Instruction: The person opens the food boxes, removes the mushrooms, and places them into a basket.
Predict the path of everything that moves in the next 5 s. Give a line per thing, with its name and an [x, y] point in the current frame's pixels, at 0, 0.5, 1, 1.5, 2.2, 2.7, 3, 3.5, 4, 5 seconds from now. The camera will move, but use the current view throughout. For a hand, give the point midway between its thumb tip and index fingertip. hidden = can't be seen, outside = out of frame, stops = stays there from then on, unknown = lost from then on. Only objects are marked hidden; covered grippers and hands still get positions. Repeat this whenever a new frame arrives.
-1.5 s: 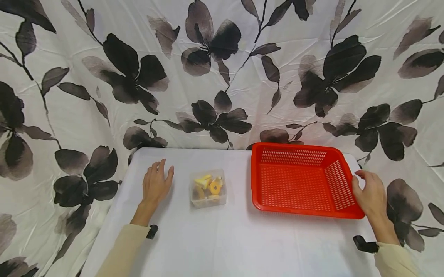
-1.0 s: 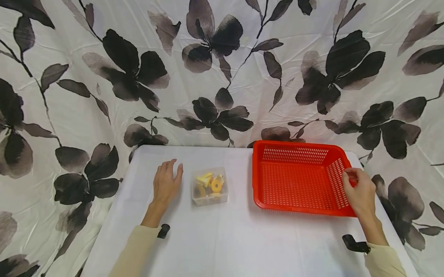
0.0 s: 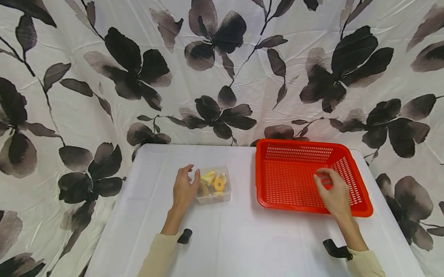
left hand: [191, 168] [192, 170] [192, 170] [191, 169] [191, 168] [191, 169] [192, 170] [192, 174] [194, 185] [195, 181]
right hand: [308, 173] [290, 176] [270, 177] [252, 178] [225, 185] [217, 194] [211, 198] [210, 197] [209, 195] [206, 187]

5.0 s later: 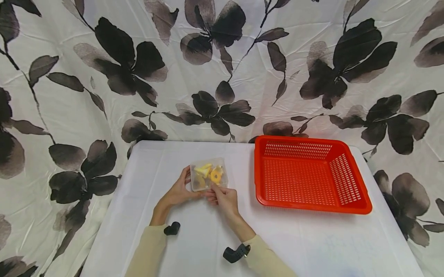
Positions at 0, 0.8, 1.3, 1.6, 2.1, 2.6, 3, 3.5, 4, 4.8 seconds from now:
left hand: [193, 179] [193, 179] [194, 179] [193, 179] [193, 180] [192, 177] [188, 169] [187, 167] [187, 170] [187, 174]
right hand: [203, 185] [204, 186] [204, 186] [203, 186] [204, 178] [213, 166] [215, 163] [214, 156] [214, 149] [214, 141]

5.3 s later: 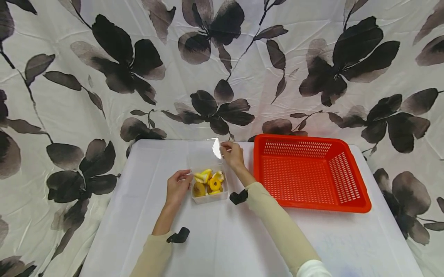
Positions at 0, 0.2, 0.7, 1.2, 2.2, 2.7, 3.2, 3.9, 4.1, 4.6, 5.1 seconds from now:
yellow mushroom with long pale stem: [205, 175] [205, 175] [204, 175] [205, 175] [203, 177] [207, 169] [214, 166] [235, 163] [242, 162] [261, 162] [271, 171]
right hand: [214, 146] [215, 149] [214, 151] [206, 160] [196, 176] [200, 170] [208, 164] [229, 160] [235, 159] [256, 159] [266, 168]

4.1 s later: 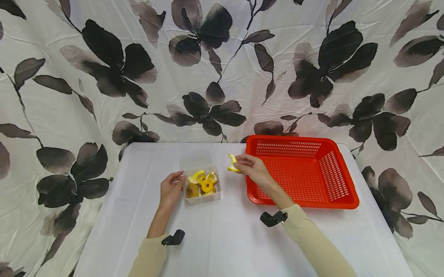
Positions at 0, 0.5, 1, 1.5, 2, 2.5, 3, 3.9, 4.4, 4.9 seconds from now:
yellow mushroom with long pale stem: [233, 163] [252, 162] [263, 171] [259, 178] [259, 181] [266, 180] stops
right hand: [228, 160] [248, 160] [258, 169] [254, 176] [253, 176] [254, 168] [248, 160] [220, 158] [207, 169] [200, 180]

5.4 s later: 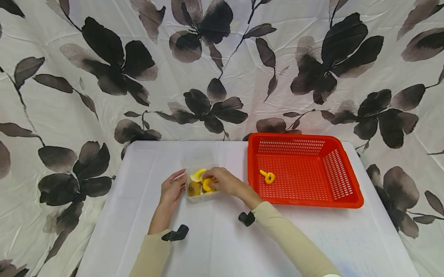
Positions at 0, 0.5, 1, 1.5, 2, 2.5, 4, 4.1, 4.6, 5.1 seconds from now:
yellow mushroom with ring-shaped cap: [207, 185] [209, 180] [221, 169] [236, 167] [252, 165] [266, 172] [271, 189] stops
right hand: [199, 181] [204, 176] [218, 166] [233, 165] [249, 164] [263, 171] [266, 184] [264, 182] [259, 175] [246, 167]

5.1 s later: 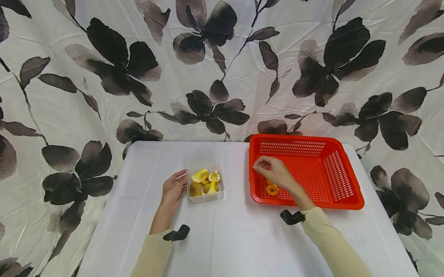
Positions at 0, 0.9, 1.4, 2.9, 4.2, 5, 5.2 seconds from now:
yellow mushroom with flared cap: [213, 187] [213, 187] [213, 187] [207, 187] [224, 165] [249, 159] [256, 160]
right hand: [247, 167] [221, 166] [206, 172] [202, 187] [220, 168] [245, 161] [252, 162]

